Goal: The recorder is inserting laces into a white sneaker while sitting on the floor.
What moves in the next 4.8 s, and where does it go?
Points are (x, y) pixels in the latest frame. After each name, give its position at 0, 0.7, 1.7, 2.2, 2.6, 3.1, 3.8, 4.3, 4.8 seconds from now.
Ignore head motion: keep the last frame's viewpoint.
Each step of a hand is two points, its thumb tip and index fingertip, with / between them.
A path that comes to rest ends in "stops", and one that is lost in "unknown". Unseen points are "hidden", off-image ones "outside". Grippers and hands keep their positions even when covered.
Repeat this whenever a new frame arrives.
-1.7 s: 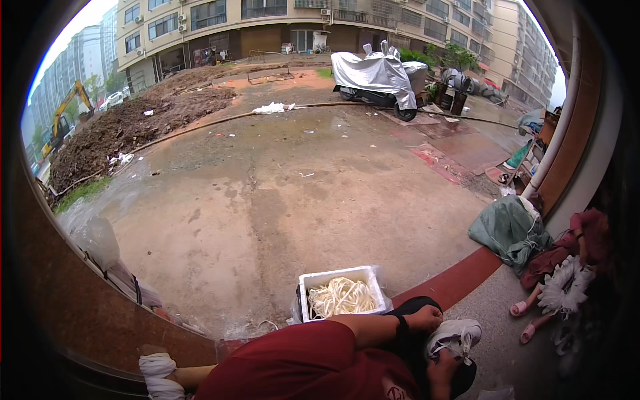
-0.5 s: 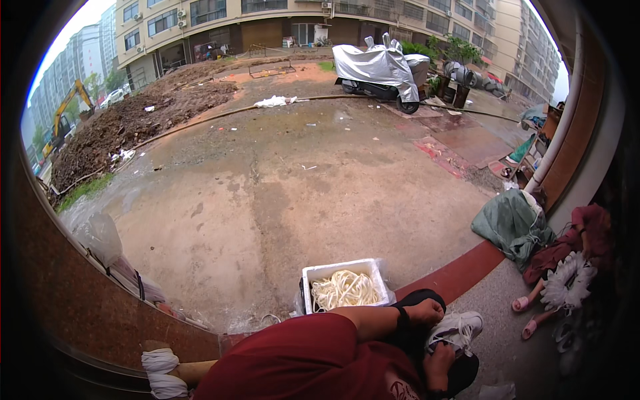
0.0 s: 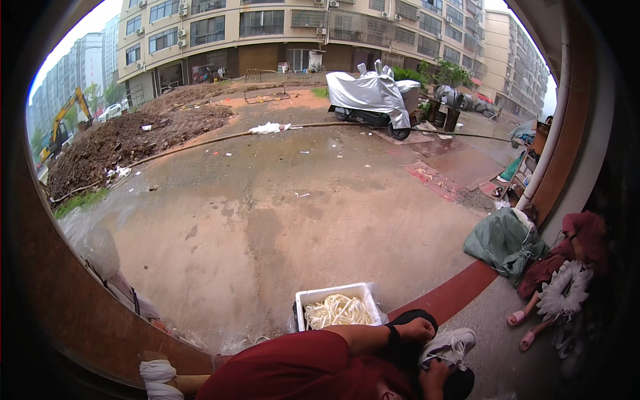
left hand: (433, 336)/(430, 337) (430, 336)/(430, 336) (427, 330)/(426, 330) (397, 288)/(387, 272) (344, 253)/(328, 233) (320, 240)/(306, 217) (386, 298)/(389, 276) unknown

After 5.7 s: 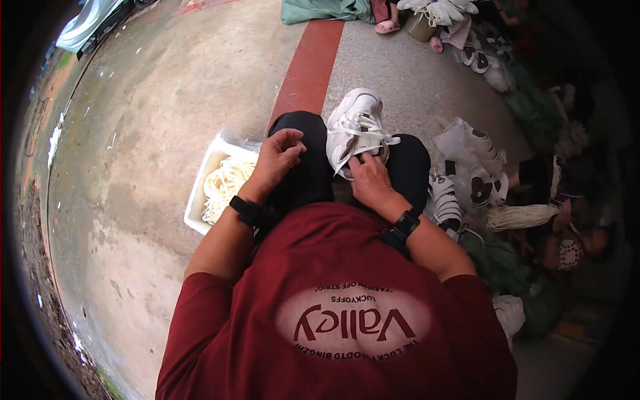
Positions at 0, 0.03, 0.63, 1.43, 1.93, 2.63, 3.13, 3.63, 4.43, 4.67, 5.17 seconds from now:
white sneaker with laces: (355, 128) (355, 127) (352, 123) (327, 90) (357, 114) hidden hidden hidden hidden hidden hidden
white sneaker with dark tongue patches: hidden hidden (431, 134) (430, 116) (377, 110) (355, 114) (350, 116) (350, 115) (355, 135) stops
left hand: (299, 148)/(302, 136) (301, 147)/(304, 137) (351, 156)/(353, 152) (322, 118)/(315, 101) (344, 151)/(350, 128) (361, 146)/(367, 129) (361, 157)/(369, 140) (351, 144)/(355, 135) (227, 184)/(226, 179) (231, 191)/(226, 185) (235, 181)/(233, 184)
right hand: (353, 177)/(354, 167) (355, 175)/(355, 166) (439, 162)/(446, 147) (424, 155)/(430, 136) (373, 142)/(373, 134) (359, 145)/(366, 122) (361, 140)/(369, 123) (348, 152)/(359, 121) (397, 148)/(405, 132) stops

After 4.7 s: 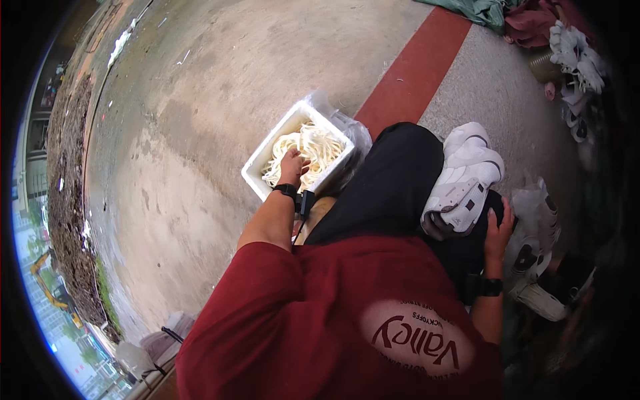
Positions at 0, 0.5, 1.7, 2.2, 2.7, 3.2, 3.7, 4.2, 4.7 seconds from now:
flat white shoelace: hidden hidden (289, 148) (361, 169) (487, 278) (426, 245) (465, 290) (402, 182) (382, 176)
second flat white shoelace: hidden hidden hidden hidden (497, 325) (439, 257) (486, 311) stops
left hand: (303, 159)/(299, 149) (311, 149)/(307, 152) (299, 157)/(298, 158) (367, 176)/(374, 176) (425, 248)/(428, 246) (308, 184)/(306, 183) (507, 273)/(512, 253) (316, 139)/(310, 139) (481, 198)/(475, 191)
right hand: (493, 210)/(504, 198) (493, 209)/(505, 197) (492, 207)/(504, 196) (493, 214)/(516, 190) (530, 304)/(526, 301) (484, 291)/(482, 294) (502, 275)/(502, 272) (467, 217)/(465, 219) (474, 194)/(474, 197)

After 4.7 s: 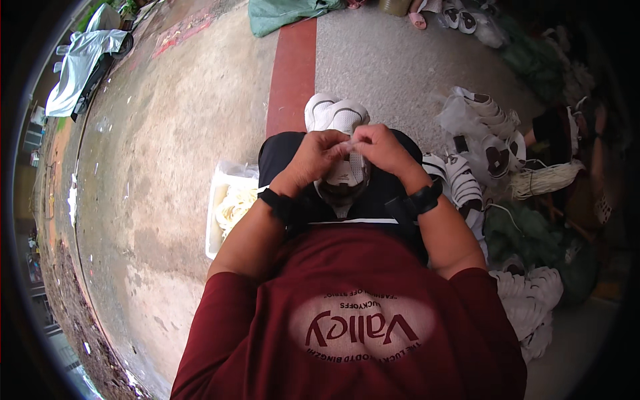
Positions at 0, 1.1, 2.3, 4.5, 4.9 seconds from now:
flat white shoelace: (263, 189) (265, 182) (273, 165) (282, 166) (283, 164)
left hand: (352, 146)/(351, 145) (329, 138)/(326, 140) (341, 134)/(333, 133) (202, 244)/(200, 248) (222, 250)/(218, 255)
right hand: (351, 148)/(356, 150) (344, 137)/(355, 135) (351, 132)/(354, 131) (357, 129)/(364, 133) (354, 129)/(358, 129)

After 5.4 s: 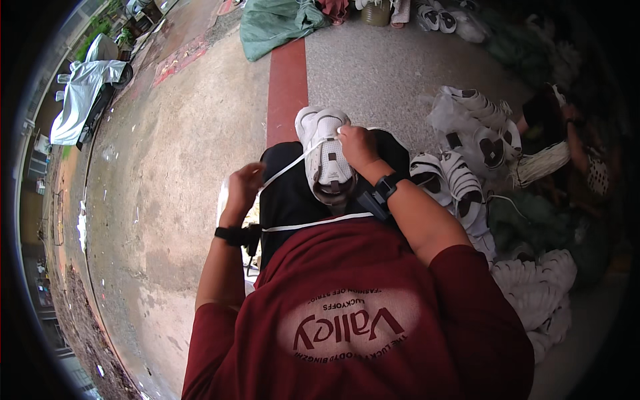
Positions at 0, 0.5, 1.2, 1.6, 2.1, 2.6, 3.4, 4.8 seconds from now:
flat white shoelace: (287, 168) (278, 166) (280, 165) (286, 167) (268, 164) (267, 164) (267, 164) (326, 140)
left hand: (261, 177)/(263, 170) (333, 151)/(333, 147) (308, 185)/(308, 187) (260, 170)/(265, 173) (320, 134)/(319, 137) (320, 138)/(315, 139) (320, 145)/(318, 143) (338, 178)/(333, 176)
right hand: (341, 137)/(342, 135) (341, 142)/(341, 141) (338, 138)/(338, 140) (330, 149)/(326, 142) (331, 148)/(326, 135) (331, 146)/(325, 135) (326, 142)/(325, 140) (371, 132)/(368, 128)

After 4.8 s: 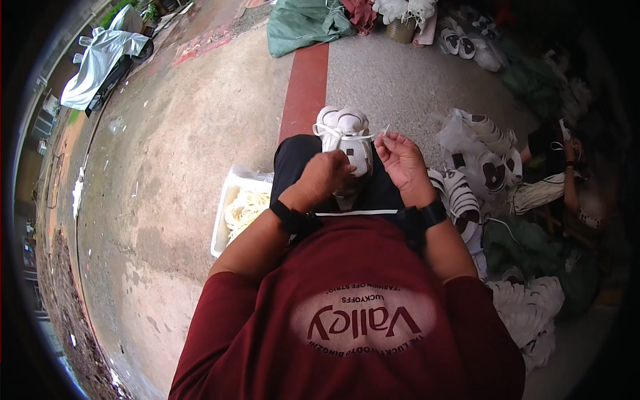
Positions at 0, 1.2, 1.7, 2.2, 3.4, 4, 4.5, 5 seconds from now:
white sneaker with dark tongue patches: (345, 148) (343, 151) (343, 151) (343, 151) (346, 147) (341, 144) (334, 183) (334, 183)
flat white shoelace: (345, 137) (354, 136) (330, 157) (330, 158) (380, 90) (389, 106) (375, 116) (327, 118)
left hand: (352, 174)/(347, 172) (372, 172)/(370, 171) (338, 135)/(340, 139) (336, 142)/(341, 137) (347, 157)/(336, 141) (368, 158)/(370, 153) (372, 142)/(370, 139) (322, 81)/(331, 74)
right hand: (388, 135)/(385, 131) (393, 123)/(392, 123) (343, 139)/(338, 144) (340, 146)/(339, 155) outside (434, 22)/(423, 41) (368, 87)/(359, 99) (345, 77)/(336, 100)

